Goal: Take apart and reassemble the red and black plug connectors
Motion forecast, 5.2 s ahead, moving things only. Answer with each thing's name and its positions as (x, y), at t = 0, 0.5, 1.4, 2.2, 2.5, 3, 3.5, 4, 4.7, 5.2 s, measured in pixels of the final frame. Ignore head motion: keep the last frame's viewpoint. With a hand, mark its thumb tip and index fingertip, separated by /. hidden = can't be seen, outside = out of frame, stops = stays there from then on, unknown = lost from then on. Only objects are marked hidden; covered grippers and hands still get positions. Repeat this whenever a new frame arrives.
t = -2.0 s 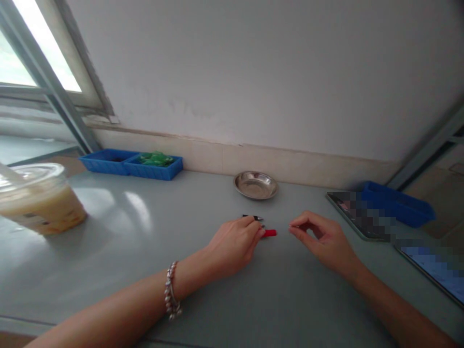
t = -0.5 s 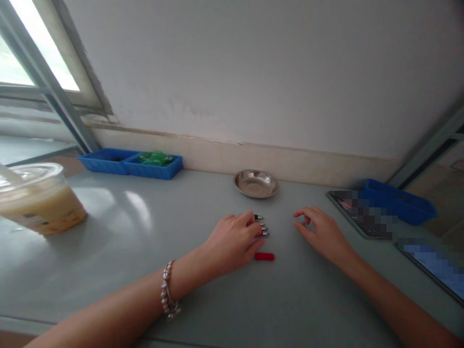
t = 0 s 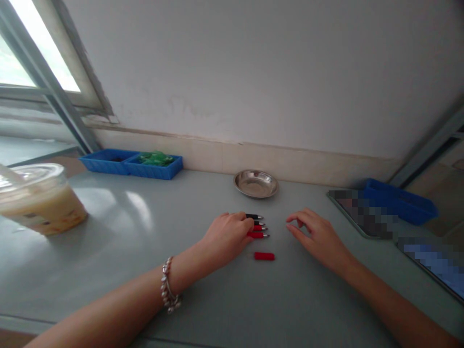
red connector barrel: (254, 235) (265, 232) (270, 231) (272, 232) (263, 231) (260, 248) stops
red connector barrel: (256, 228) (256, 228) (256, 228) (256, 228) (256, 228) (256, 228) (254, 231) (263, 229) (270, 233) (272, 232)
small silver metal tip: (266, 236) (277, 233) (282, 232) (284, 233) (293, 222) (301, 220) hidden hidden hidden hidden
small silver metal tip: (264, 228) (264, 228) (264, 228) (264, 228) (264, 228) (264, 228) (265, 232) (275, 230) (282, 234) (284, 232)
left hand: (251, 237)/(249, 233) (258, 235)/(261, 233) (259, 235)/(266, 233) (260, 230)/(268, 228) (256, 233)/(261, 233) (250, 229)/(253, 228) (250, 233)/(252, 228) (256, 233)/(258, 229) (263, 234)/(267, 232) (264, 232)/(266, 231)
right hand: (290, 225)/(286, 224) (280, 234)/(277, 239) (281, 231)/(282, 243) (285, 236)/(282, 237) (295, 224)/(290, 224) (302, 219)/(298, 220) (302, 222)/(299, 223) (289, 224)/(286, 223) (279, 234)/(281, 239) (282, 235)/(282, 236)

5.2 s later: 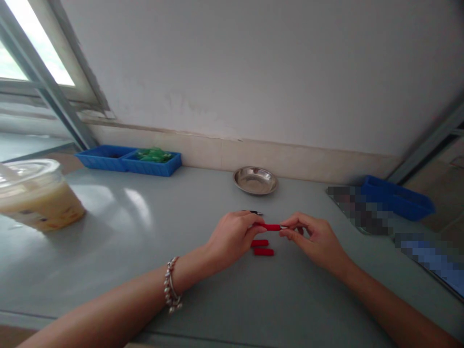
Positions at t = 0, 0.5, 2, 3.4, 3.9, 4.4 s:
red connector barrel: (271, 227) (272, 229) (258, 235) stops
black connector barrel: hidden hidden (252, 221) (270, 223) (271, 225) (273, 229)
small silver metal tip: (283, 227) (283, 229) (301, 220) hidden hidden hidden
small silver metal tip: hidden hidden (261, 224) (283, 224) (283, 226) (285, 228)
left hand: (263, 228)/(265, 227) (264, 231)/(265, 230) (244, 223)/(250, 218) (260, 228)/(266, 223) (262, 231)/(265, 225) (264, 231)/(268, 233)
right hand: (281, 231)/(281, 231) (279, 232)/(282, 233) (301, 224)/(297, 221) (281, 227)/(279, 231) (282, 225)/(283, 237) (286, 232)/(280, 230)

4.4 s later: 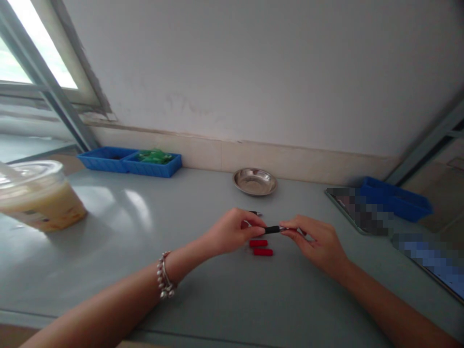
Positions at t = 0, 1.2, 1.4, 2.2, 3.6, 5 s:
black connector barrel: (271, 229) (254, 225) (254, 228) hidden hidden hidden
black connector barrel: (253, 213) (253, 213) (251, 214) (271, 223) (272, 224) (253, 224)
small silver metal tip: (283, 228) (291, 220) hidden hidden hidden hidden
small silver metal tip: (260, 214) (260, 214) (260, 214) (283, 225) (283, 225) (283, 239)
left hand: (262, 231)/(266, 232) (251, 222)/(252, 223) (247, 213)/(248, 211) (262, 224)/(267, 222) (260, 224)/(266, 224) (261, 231)/(261, 225)
right hand: (284, 231)/(278, 230) (291, 221)/(289, 223) (292, 225)/(290, 226) (283, 223)/(283, 236) (283, 225)/(282, 234) (285, 244)/(281, 244)

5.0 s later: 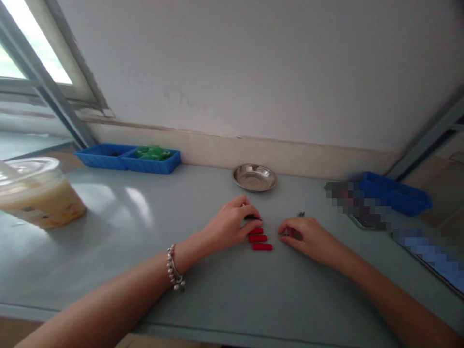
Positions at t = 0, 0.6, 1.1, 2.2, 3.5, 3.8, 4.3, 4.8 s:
red connector barrel: (262, 246) (264, 237) (263, 225) stops
small silver metal tip: (282, 233) (286, 225) (277, 222) stops
left hand: (260, 225)/(259, 220) (268, 241)/(263, 238) (264, 230)/(263, 229) (263, 227)/(267, 224) stops
right hand: (284, 237)/(280, 238) (288, 229)/(284, 229) (277, 227)/(278, 224) (277, 226)/(272, 223) (274, 228)/(274, 225) (275, 230)/(276, 227) (274, 227)/(272, 221) (274, 227)/(274, 226)

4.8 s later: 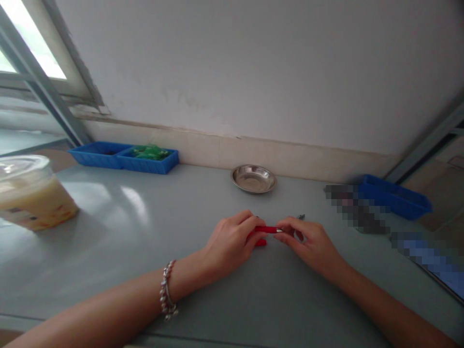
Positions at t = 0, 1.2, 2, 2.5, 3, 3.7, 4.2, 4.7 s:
red connector barrel: (266, 229) (243, 214) stops
red connector barrel: (260, 243) (260, 243) (260, 243) (259, 244) (267, 235) stops
small silver metal tip: hidden hidden hidden (287, 220) (279, 232) stops
small silver metal tip: (279, 230) (253, 214) stops
left hand: (260, 232)/(265, 229) (244, 210)/(243, 213) (264, 243)/(260, 239) (262, 249)/(258, 245) (266, 240)/(262, 238) (264, 237)/(263, 236) stops
right hand: (275, 234)/(274, 233) (288, 224)/(288, 222) (292, 225)/(291, 225) (287, 221)/(285, 221) (277, 237)/(275, 233) (275, 238)/(276, 234) (275, 234)/(275, 241) (274, 235)/(276, 239)

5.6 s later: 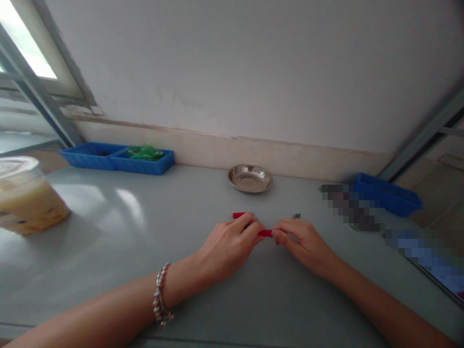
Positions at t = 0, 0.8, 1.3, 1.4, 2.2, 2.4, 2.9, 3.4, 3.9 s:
red connector barrel: (264, 233) (235, 205) (239, 215) stops
red connector barrel: (250, 236) (250, 236) (250, 236) (250, 236) (251, 237) (251, 238) (265, 235) (261, 231) (261, 232)
small silver metal tip: hidden hidden hidden hidden hidden hidden (283, 223) (274, 229) (274, 230)
left hand: (258, 236)/(262, 234) (238, 207)/(238, 207) (240, 211)/(240, 214) (241, 211)/(240, 214) (253, 242)/(251, 236) (254, 240)/(249, 237) (262, 241)/(260, 237) stops
right hand: (270, 235)/(272, 243) (285, 221)/(283, 222) (288, 228)/(287, 224) (288, 229)/(286, 226) (294, 225)/(296, 225) (295, 225)/(295, 228) (280, 224)/(282, 227) (274, 232)/(274, 232) (271, 236)/(269, 231)

